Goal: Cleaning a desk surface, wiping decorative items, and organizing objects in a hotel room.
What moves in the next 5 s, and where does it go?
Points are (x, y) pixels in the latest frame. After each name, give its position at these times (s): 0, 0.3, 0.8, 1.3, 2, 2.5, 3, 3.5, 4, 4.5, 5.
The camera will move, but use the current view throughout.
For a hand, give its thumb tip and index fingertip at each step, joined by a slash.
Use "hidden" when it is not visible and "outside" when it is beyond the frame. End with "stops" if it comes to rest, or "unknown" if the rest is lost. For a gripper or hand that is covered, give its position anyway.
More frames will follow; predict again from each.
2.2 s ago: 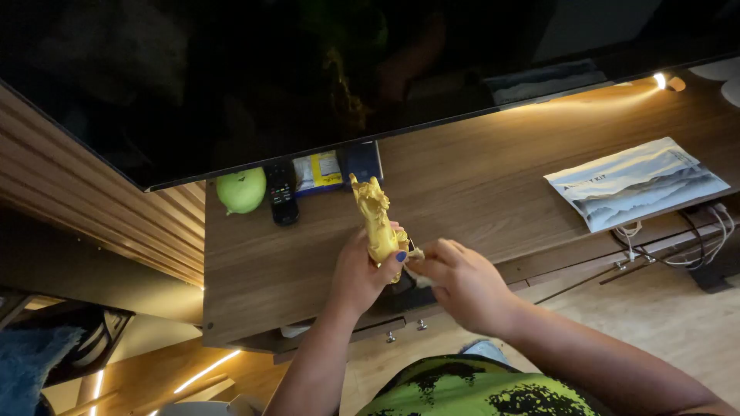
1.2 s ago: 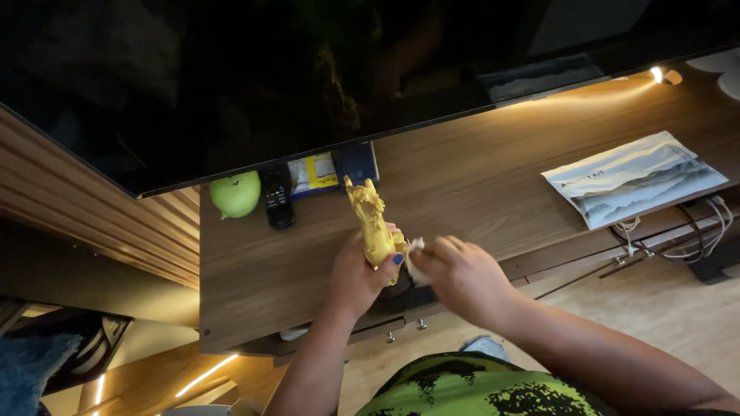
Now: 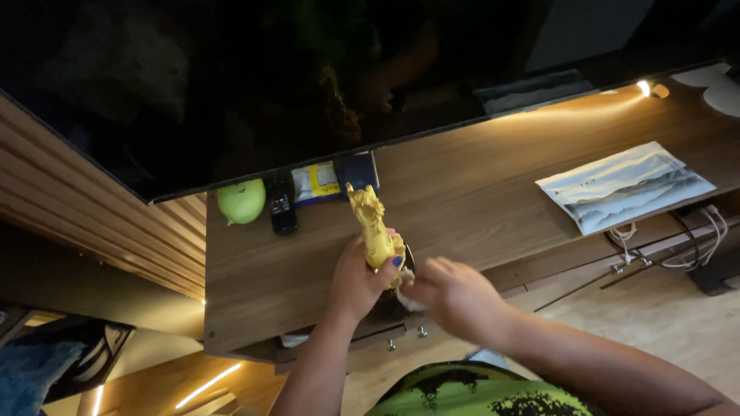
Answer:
golden horse statue: (377, 236) (380, 237) (396, 265) (400, 340) outside outside outside outside outside outside (246, 328)
white cleaning cloth: (407, 294) (437, 285) (439, 332) (440, 392) outside outside outside outside outside outside (304, 382)
left hand: (396, 263)/(394, 237) (399, 263)/(398, 242) (433, 288)/(407, 257) (420, 385)/(389, 322) outside outside outside outside outside outside (248, 347)/(223, 325)
right hand: (416, 288)/(400, 286) (446, 294)/(428, 260) (408, 320)/(416, 270) (402, 376)/(405, 341) outside outside outside outside outside outside/(281, 407) (271, 344)/(264, 309)

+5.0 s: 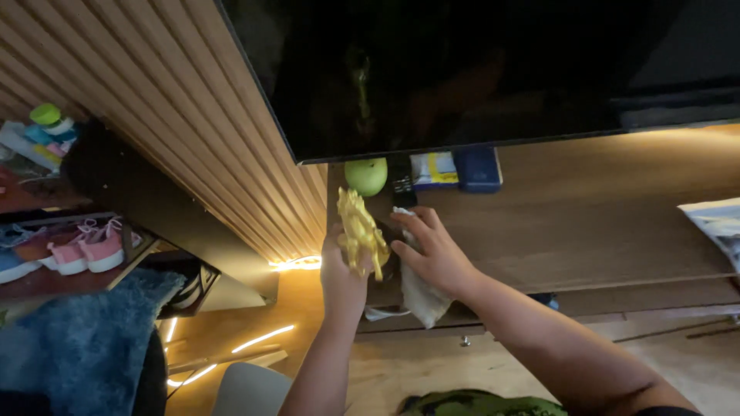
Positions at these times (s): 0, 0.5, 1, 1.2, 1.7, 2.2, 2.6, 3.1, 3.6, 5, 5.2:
golden horse statue: (362, 235) (363, 200) (360, 201) (373, 180) stops
white cleaning cloth: (422, 287) (407, 266) (408, 250) (430, 244) (532, 241) (546, 191) (519, 195) (537, 195) (506, 194) (499, 206) (490, 197)
left hand: (371, 247)/(344, 226) (370, 214)/(347, 205) (370, 224)/(330, 193) (401, 273)/(395, 251) (501, 237)/(506, 220) (524, 156)/(502, 124) (534, 206)/(525, 186) (499, 177)/(510, 148) (479, 198)/(458, 176) (481, 228)/(489, 183) (469, 220)/(463, 162)
right hand: (396, 247)/(392, 216) (372, 231)/(375, 195) (396, 222)/(395, 172) (434, 221)/(436, 183) (563, 214)/(535, 189) (595, 180)/(594, 146) (543, 182)/(543, 168) (552, 169)/(558, 136) (522, 203)/(513, 169) (482, 227)/(480, 180) (472, 228)/(471, 186)

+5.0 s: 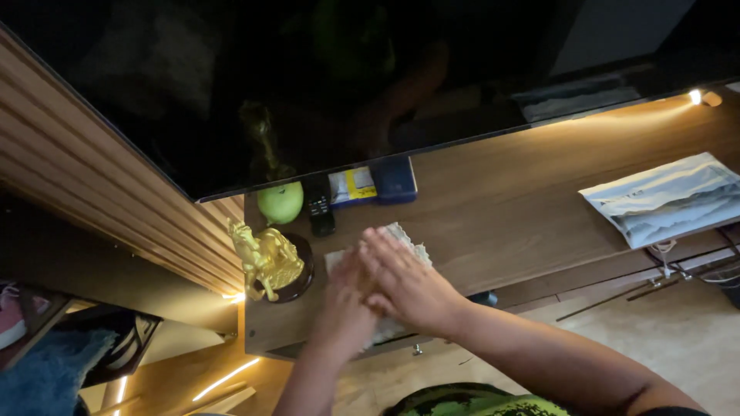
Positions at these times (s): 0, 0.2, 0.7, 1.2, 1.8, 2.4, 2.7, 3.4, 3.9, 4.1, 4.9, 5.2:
white cleaning cloth: (387, 268) (379, 258) (372, 225) (427, 206) (526, 186) (529, 196) (534, 187) (545, 200) (516, 229) (542, 271) (494, 195) (511, 137)
white amenity kit packet with mountain print: (667, 199) (667, 199) (667, 199) (667, 199) (667, 199) (667, 199) (667, 199) (667, 199) (600, 204) (508, 174) (484, 185) (460, 204)
left hand: (375, 291)/(379, 241) (351, 294)/(336, 232) (397, 249)/(356, 215) (456, 235)/(413, 202) (558, 219)/(511, 185) (558, 220)/(516, 188) (571, 220)/(525, 187) (560, 235)/(534, 208) (625, 225)/(616, 202) (537, 202)/(525, 189) (515, 267)/(523, 225) (502, 269)/(507, 231)
right hand: (367, 298)/(361, 245) (363, 296)/(359, 247) (370, 260)/(355, 216) (427, 245)/(414, 199) (524, 228)/(514, 180) (534, 223)/(528, 181) (536, 225)/(531, 180) (547, 237)/(541, 196) (531, 251)/(514, 225) (548, 265)/(533, 241) (512, 213)/(500, 185) (515, 153)/(514, 128)

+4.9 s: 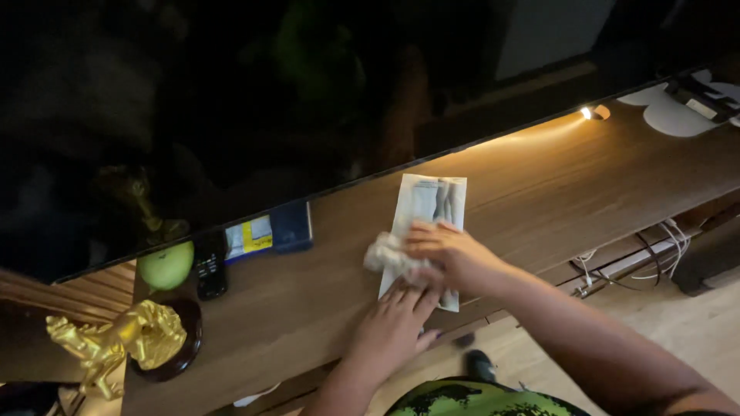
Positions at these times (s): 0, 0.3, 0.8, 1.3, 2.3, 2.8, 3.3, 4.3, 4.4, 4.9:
white cleaning cloth: (399, 258) (417, 192) (466, 194) (362, 290) (407, 315) (448, 223) (453, 235) (406, 208) (408, 207) (416, 206)
white amenity kit packet with mountain print: (429, 231) (404, 255) (389, 278) (414, 256) (415, 256) (427, 276) (418, 279) (411, 284) (414, 281) (359, 277)
left hand: (434, 330)/(434, 284) (416, 337)/(410, 297) (332, 302)/(324, 291) (417, 311)/(375, 275) (430, 338)/(416, 302) (439, 342)/(420, 291) (447, 346)/(414, 289) (409, 350)/(404, 300) (375, 347)/(403, 292) (325, 326)/(336, 298)
right hand: (420, 274)/(403, 246) (423, 208)/(418, 183) (483, 196)/(473, 180) (382, 337)/(356, 294) (425, 363)/(385, 322) (439, 245)/(433, 228) (440, 273)/(420, 235) (408, 194)/(411, 193) (411, 192)/(416, 193) (412, 188)/(415, 193)

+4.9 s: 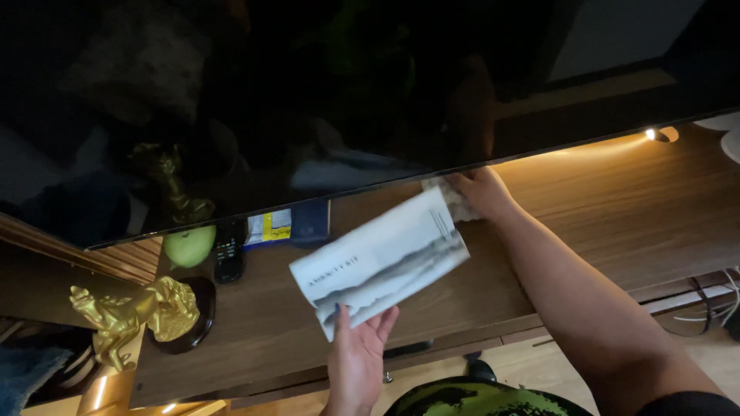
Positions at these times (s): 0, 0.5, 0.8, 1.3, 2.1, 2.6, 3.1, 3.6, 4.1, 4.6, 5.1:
white cleaning cloth: (452, 198) (456, 190) (465, 192) (402, 274) (394, 216) (409, 213) (405, 212) (420, 203) (455, 200) (472, 204) (477, 205)
white amenity kit packet with mountain print: (380, 262) (389, 269) (375, 267) (419, 236) (421, 265) (420, 263) (418, 264) (424, 265) (390, 274) (397, 266) (418, 274)
left hand: (339, 307)/(354, 279) (339, 320)/(333, 306) (404, 340)/(391, 288) (450, 336)/(420, 324) (446, 330)/(426, 281) (443, 335)/(430, 287) (438, 331)/(428, 284) (444, 343)/(433, 286) (352, 300)/(373, 281) (405, 321)/(429, 307) (430, 330)/(440, 290)
right hand: (452, 178)/(454, 183) (459, 167)/(459, 157) (472, 165)/(474, 174) (417, 286)/(397, 266) (418, 254)/(398, 234) (422, 241)/(417, 231) (428, 253)/(406, 228) (434, 216)/(419, 198) (470, 200)/(455, 180) (471, 180)/(464, 184) (475, 184)/(472, 191)

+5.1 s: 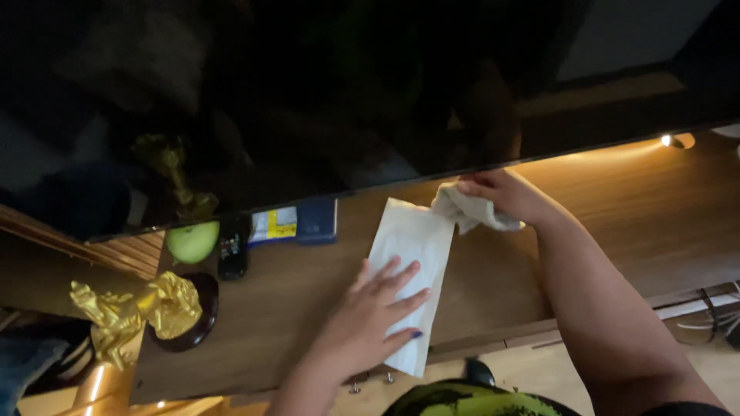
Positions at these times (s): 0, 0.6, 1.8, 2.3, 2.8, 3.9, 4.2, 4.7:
white cleaning cloth: (467, 208) (427, 234) (460, 233) (428, 223) (372, 336) (339, 353) (409, 348) (506, 388)
white amenity kit packet with mountain print: (406, 277) (415, 274) (425, 246) (416, 280) (348, 307) (251, 358) stops
left hand: (418, 334)/(429, 293) (428, 288)/(397, 247) (440, 295)/(420, 257) (436, 317)/(399, 296) (362, 352)/(342, 326) (314, 396)/(305, 341) (367, 384)/(345, 319) (474, 378)/(461, 333)
right hand: (465, 187)/(463, 194) (432, 244)/(418, 236) (446, 214)/(439, 184) (435, 214)/(435, 209) (369, 339)/(366, 307) (345, 348)/(336, 320) (389, 336)/(375, 303) (537, 322)/(479, 295)

